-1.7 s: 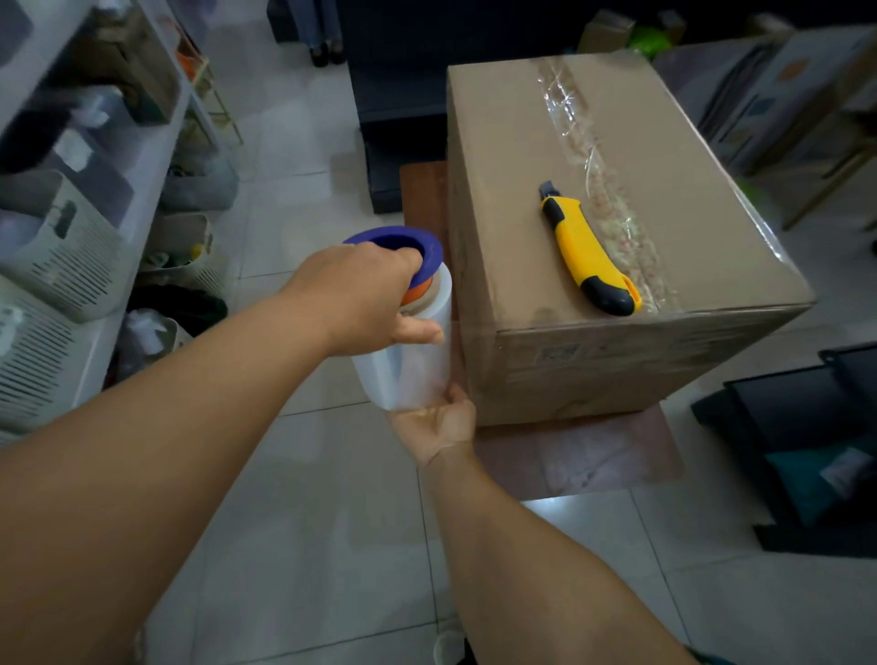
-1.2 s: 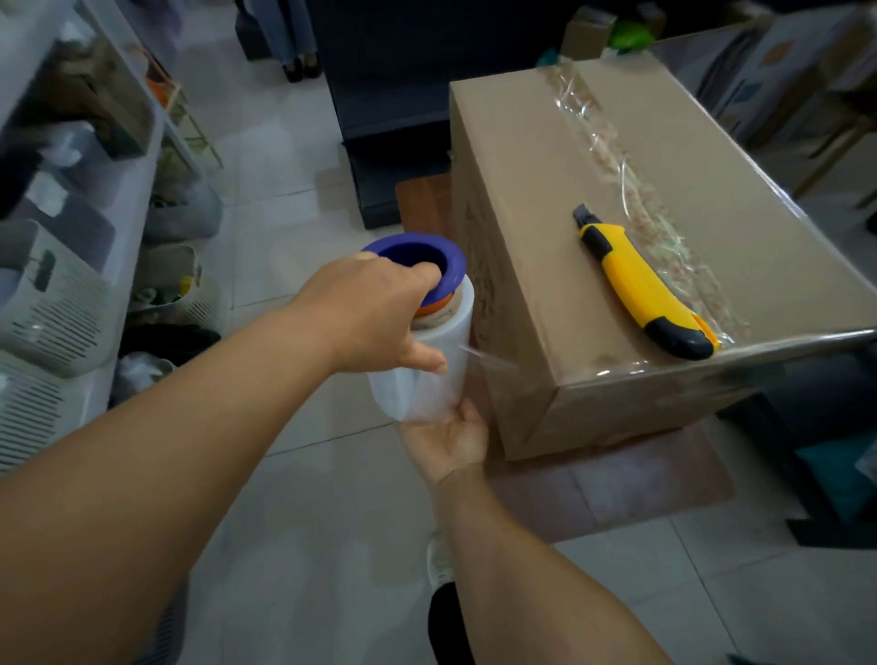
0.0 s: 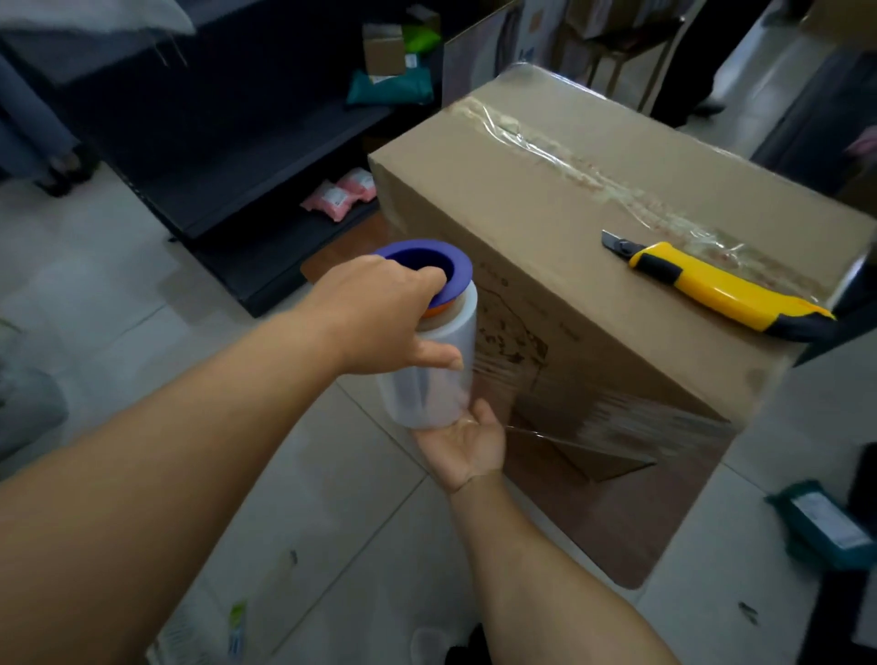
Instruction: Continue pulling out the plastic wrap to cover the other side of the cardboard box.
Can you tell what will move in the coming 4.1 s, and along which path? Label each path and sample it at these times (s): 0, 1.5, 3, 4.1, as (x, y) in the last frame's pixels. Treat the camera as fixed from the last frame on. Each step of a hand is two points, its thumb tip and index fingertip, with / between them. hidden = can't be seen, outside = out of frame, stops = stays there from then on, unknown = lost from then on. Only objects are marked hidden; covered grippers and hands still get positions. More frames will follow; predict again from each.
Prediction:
roll of plastic wrap with purple cap: (428, 337) (382, 263) (325, 197) (353, 157)
left hand: (466, 353)/(414, 307) (381, 272)/(369, 233) (314, 203)/(304, 160) (354, 157)/(340, 118)
right hand: (470, 393)/(428, 367) (421, 334)/(389, 300) (352, 271)/(338, 237) (369, 219)/(354, 191)

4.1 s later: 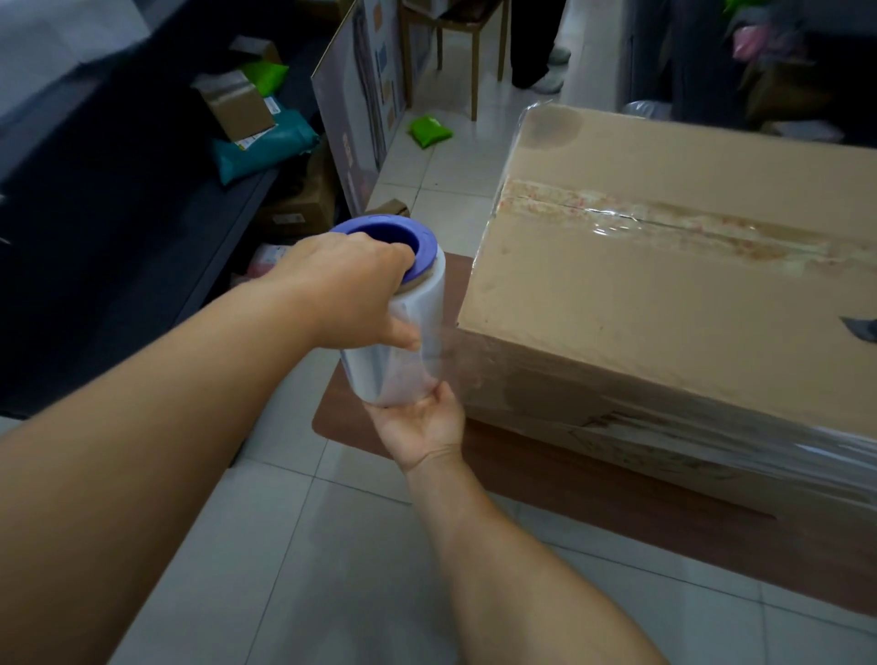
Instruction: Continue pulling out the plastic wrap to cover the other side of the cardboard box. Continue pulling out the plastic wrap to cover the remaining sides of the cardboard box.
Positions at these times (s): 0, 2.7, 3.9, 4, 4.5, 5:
roll of plastic wrap with purple cap: (392, 313) (430, 143) (484, 127) (490, 127) (498, 108) (539, 109)
left hand: (424, 329)/(388, 289) (429, 165)/(439, 114) (454, 112)/(474, 67) (460, 108)/(477, 60) (473, 96)/(491, 49) (516, 80)/(539, 44)
right hand: (423, 366)/(388, 341) (418, 206)/(411, 182) (472, 196)/(489, 172) (479, 203)/(493, 175) (489, 182)/(494, 149) (516, 184)/(534, 159)

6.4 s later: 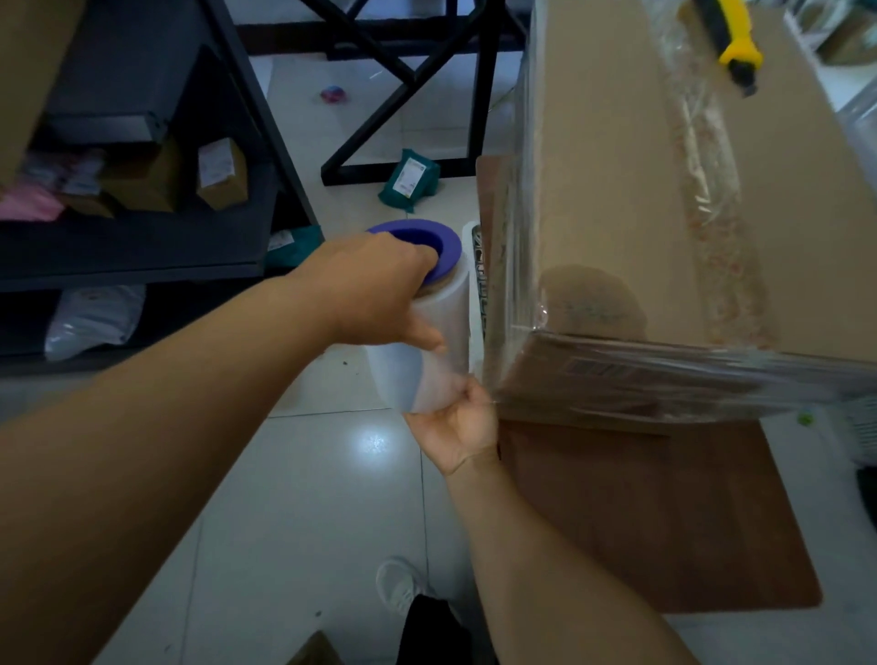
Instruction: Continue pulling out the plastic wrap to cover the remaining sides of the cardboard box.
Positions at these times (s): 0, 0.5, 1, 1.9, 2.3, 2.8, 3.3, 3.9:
roll of plastic wrap with purple cap: (418, 318) (411, 294) (419, 258) (420, 213) (426, 190) (446, 162) (456, 148) (461, 137)
left hand: (450, 342)/(410, 293) (429, 312)/(397, 269) (434, 274)/(413, 229) (395, 216)/(426, 180) (409, 189)/(431, 161) (433, 162)/(452, 131) (446, 136)/(466, 115) (458, 129)/(469, 103)
right hand: (443, 370)/(418, 347) (438, 346)/(416, 323) (434, 303)/(420, 292) (426, 264)/(418, 245) (424, 246)/(428, 230) (438, 213)/(438, 203) (444, 201)/(446, 185) (412, 201)/(419, 192)

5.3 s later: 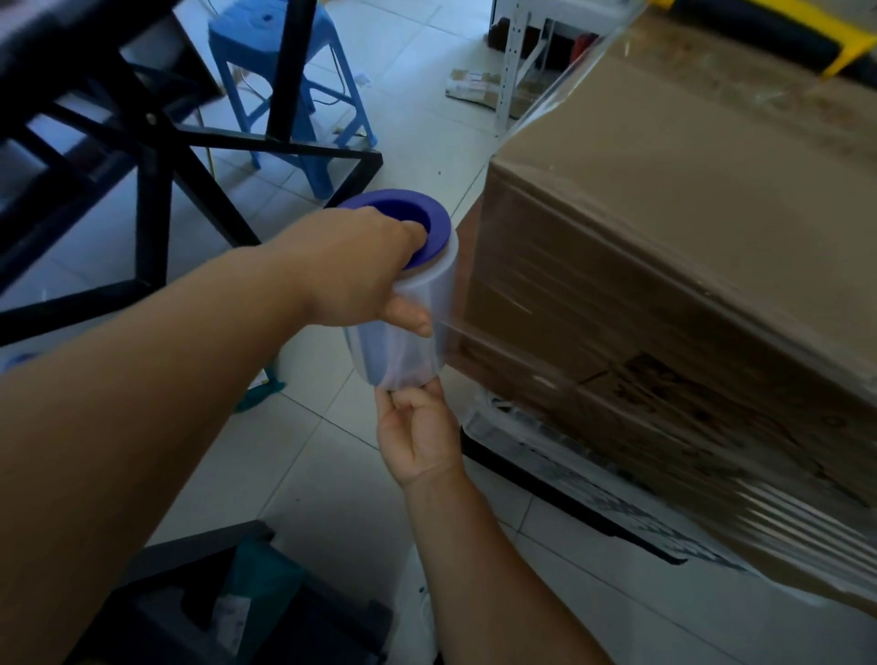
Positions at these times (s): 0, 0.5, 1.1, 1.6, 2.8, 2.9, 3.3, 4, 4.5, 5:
roll of plastic wrap with purple cap: (397, 291) (401, 264) (421, 220) (425, 204) (490, 153) (495, 153) (501, 160) (533, 109) (571, 79) (605, 75)
left hand: (439, 322)/(401, 271) (446, 287)/(411, 238) (472, 231)/(439, 185) (451, 211)/(446, 168) (483, 167)/(507, 127) (482, 164)/(509, 128) (479, 157)/(523, 136) (510, 102)/(556, 87) (553, 71)/(597, 62) (594, 47)/(632, 48)
right hand: (384, 402)/(401, 349) (379, 368)/(400, 329) (389, 323)/(411, 297) (383, 292)/(418, 268) (421, 209)/(443, 214) (425, 201)/(446, 212) (433, 221)/(456, 216) (458, 160)/(477, 167) (495, 107)/(513, 150) (518, 119)/(559, 124)

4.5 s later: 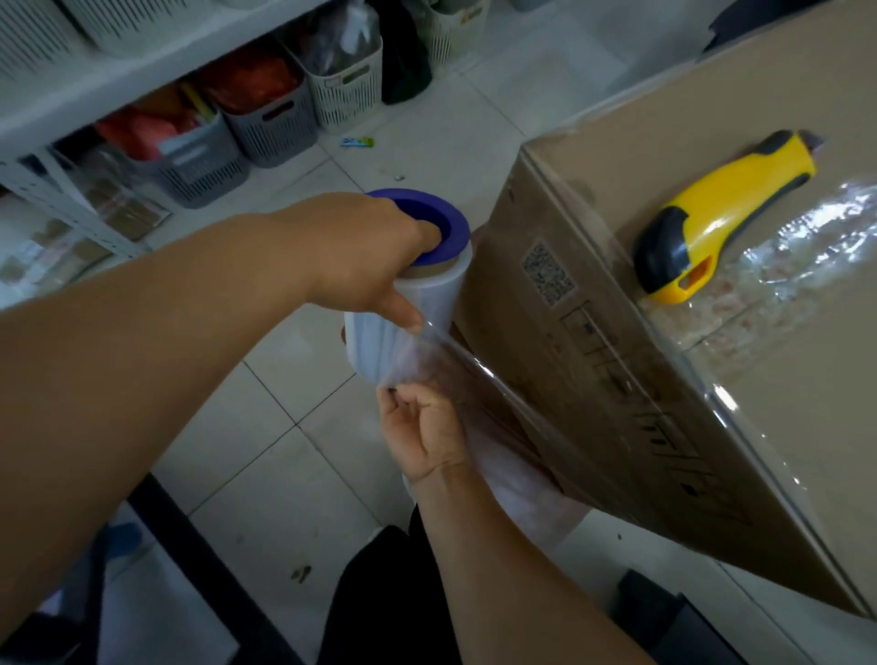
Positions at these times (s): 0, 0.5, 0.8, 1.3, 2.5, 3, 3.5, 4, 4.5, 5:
roll of plastic wrap with purple cap: (406, 287) (408, 242) (413, 220) (423, 208) (489, 148) (537, 128) (571, 103) (593, 85) (650, 90) (688, 94)
left hand: (428, 324)/(418, 257) (428, 265)/(420, 210) (436, 235)/(421, 188) (450, 221)/(435, 176) (479, 154)/(503, 116) (527, 121)/(558, 101) (552, 78)/(592, 63) (575, 70)/(614, 35) (644, 65)/(678, 52) (689, 62)/(720, 57)
right hand: (390, 391)/(405, 368) (371, 346)/(394, 299) (370, 321)/(395, 281) (378, 303)/(404, 273) (415, 216)/(449, 204) (455, 180)/(487, 174) (484, 144)/(521, 151) (509, 121)/(543, 126) (557, 118)/(593, 124) (592, 119)/(623, 128)

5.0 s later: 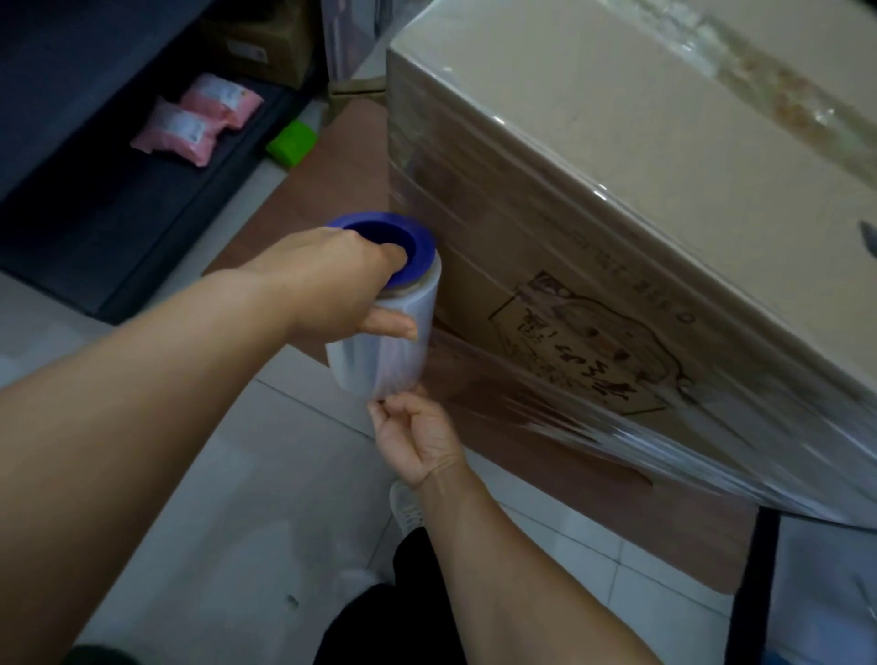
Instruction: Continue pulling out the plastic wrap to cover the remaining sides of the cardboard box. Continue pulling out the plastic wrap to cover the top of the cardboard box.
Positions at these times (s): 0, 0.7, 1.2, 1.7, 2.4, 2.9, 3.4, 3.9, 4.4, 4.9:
roll of plastic wrap with purple cap: (382, 307) (361, 277) (329, 238) (315, 211) (324, 170) (349, 151) (369, 127) (380, 100) (392, 78) (408, 47)
left hand: (420, 329)/(378, 286) (385, 304)/(349, 257) (341, 275)/(306, 213) (332, 251)/(287, 190) (346, 198)/(304, 137) (358, 166)/(332, 119) (378, 152)/(365, 94) (378, 119)/(383, 65) (367, 68)/(395, 26) (386, 35)/(417, 0)
right hand: (378, 409)/(395, 369) (350, 371)/(369, 346) (320, 342)/(341, 296) (311, 313)/(336, 271) (315, 278)/(341, 253) (327, 256)/(357, 232) (336, 213)/(367, 203) (338, 191)/(365, 156) (337, 157)/(374, 145) (347, 117)/(378, 107)

